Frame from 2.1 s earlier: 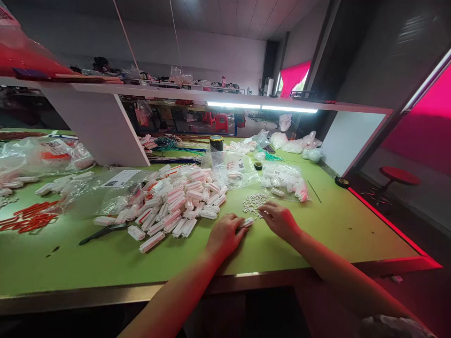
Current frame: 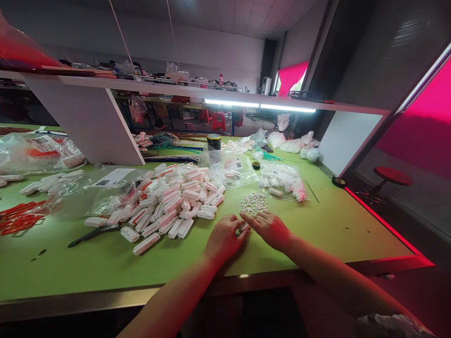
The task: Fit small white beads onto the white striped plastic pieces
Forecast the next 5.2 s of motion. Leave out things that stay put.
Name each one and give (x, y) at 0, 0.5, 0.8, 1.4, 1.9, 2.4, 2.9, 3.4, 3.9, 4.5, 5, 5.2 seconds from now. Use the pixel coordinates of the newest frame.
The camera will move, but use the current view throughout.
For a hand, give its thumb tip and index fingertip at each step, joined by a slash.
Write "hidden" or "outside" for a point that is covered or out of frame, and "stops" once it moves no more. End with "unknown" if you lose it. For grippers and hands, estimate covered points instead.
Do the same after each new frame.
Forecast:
right hand: (253, 223)/(238, 216) (254, 224)/(242, 212) (257, 223)/(246, 221) (264, 210)/(259, 210) (264, 217)/(262, 222) (252, 219)/(253, 221) (252, 220)/(249, 225) (252, 230)/(251, 230) (272, 207)/(270, 211) (262, 211)/(264, 214) (251, 218)/(252, 220) (249, 218)/(248, 224)

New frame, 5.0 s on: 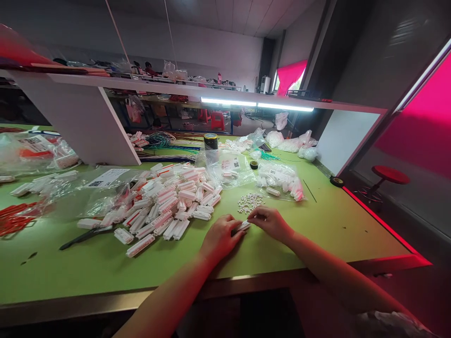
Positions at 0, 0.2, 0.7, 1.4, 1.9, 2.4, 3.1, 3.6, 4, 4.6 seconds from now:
left hand: (243, 230)/(244, 227) (242, 231)/(244, 227) (244, 230)/(244, 229) (234, 223)/(240, 211) (240, 232)/(241, 220) (242, 230)/(242, 222) (242, 228)/(242, 227) (242, 228)/(247, 220) (238, 230)/(247, 224) (241, 227)/(242, 219)
right hand: (247, 219)/(249, 221) (246, 219)/(245, 224) (246, 226)/(246, 229) (262, 204)/(255, 203) (270, 205)/(267, 207) (267, 202)/(264, 205) (249, 218)/(249, 223) (256, 207)/(255, 208) (265, 213)/(264, 216) (264, 213)/(263, 216)

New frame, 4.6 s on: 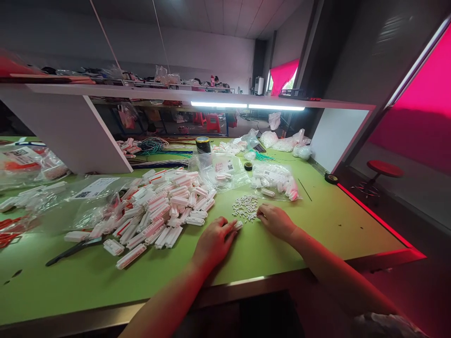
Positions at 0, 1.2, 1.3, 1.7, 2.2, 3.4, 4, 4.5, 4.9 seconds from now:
right hand: (260, 215)/(258, 218) (247, 224)/(243, 228) (246, 225)/(244, 229) (251, 216)/(243, 217) (254, 219)/(252, 223) (253, 214)/(248, 216) (257, 216)/(257, 220) (255, 216)/(254, 220) (246, 218)/(243, 220)

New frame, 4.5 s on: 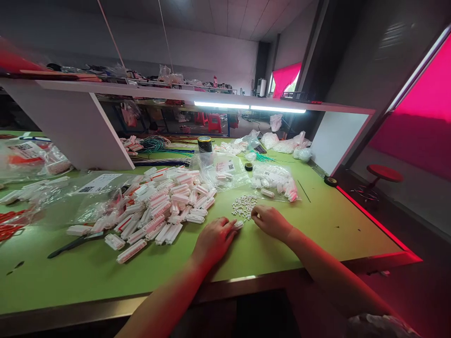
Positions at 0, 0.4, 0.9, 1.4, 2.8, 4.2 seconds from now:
right hand: (254, 216)/(253, 220) (245, 218)/(242, 219) (240, 220)/(239, 226) (243, 224)/(241, 228) (252, 214)/(251, 217) (261, 202)/(259, 205)

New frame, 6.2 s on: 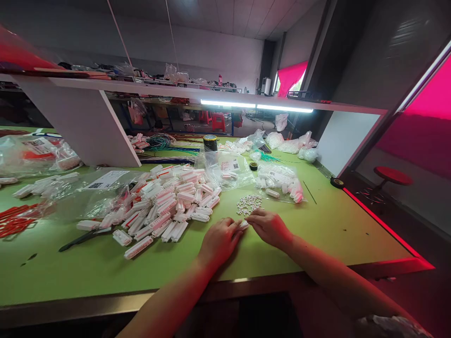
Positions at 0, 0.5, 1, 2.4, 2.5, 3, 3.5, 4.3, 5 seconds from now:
left hand: (241, 229)/(242, 223) (238, 234)/(244, 226) (237, 230)/(246, 225) (178, 180)/(177, 177) (192, 186)/(193, 189) (232, 218)/(235, 212) (215, 221)/(220, 226) (222, 222)/(222, 226) (250, 219)/(249, 217)
right hand: (250, 221)/(243, 223) (256, 210)/(250, 212) (258, 207)/(253, 209) (255, 224)/(252, 225) (249, 229)/(244, 223) (258, 220)/(256, 223) (253, 216)/(253, 220) stops

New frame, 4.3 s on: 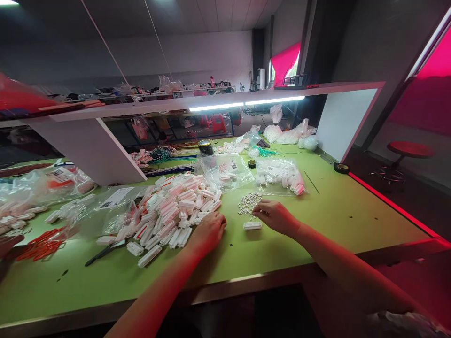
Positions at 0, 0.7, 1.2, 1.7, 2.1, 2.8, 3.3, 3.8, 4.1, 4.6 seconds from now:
white striped plastic piece: (252, 225) (253, 224) (249, 228) stops
left hand: (225, 223)/(226, 227) (249, 218)/(250, 216) (248, 235)/(243, 238) (243, 232)/(245, 230) stops
right hand: (253, 212)/(253, 217) (252, 216)/(254, 218) (252, 216)/(253, 218) (250, 216)/(252, 220) (248, 220)/(249, 225) (251, 226)/(247, 229) (261, 212)/(259, 216) (259, 214)/(260, 219) (253, 217)/(251, 222) (252, 224)/(250, 229)

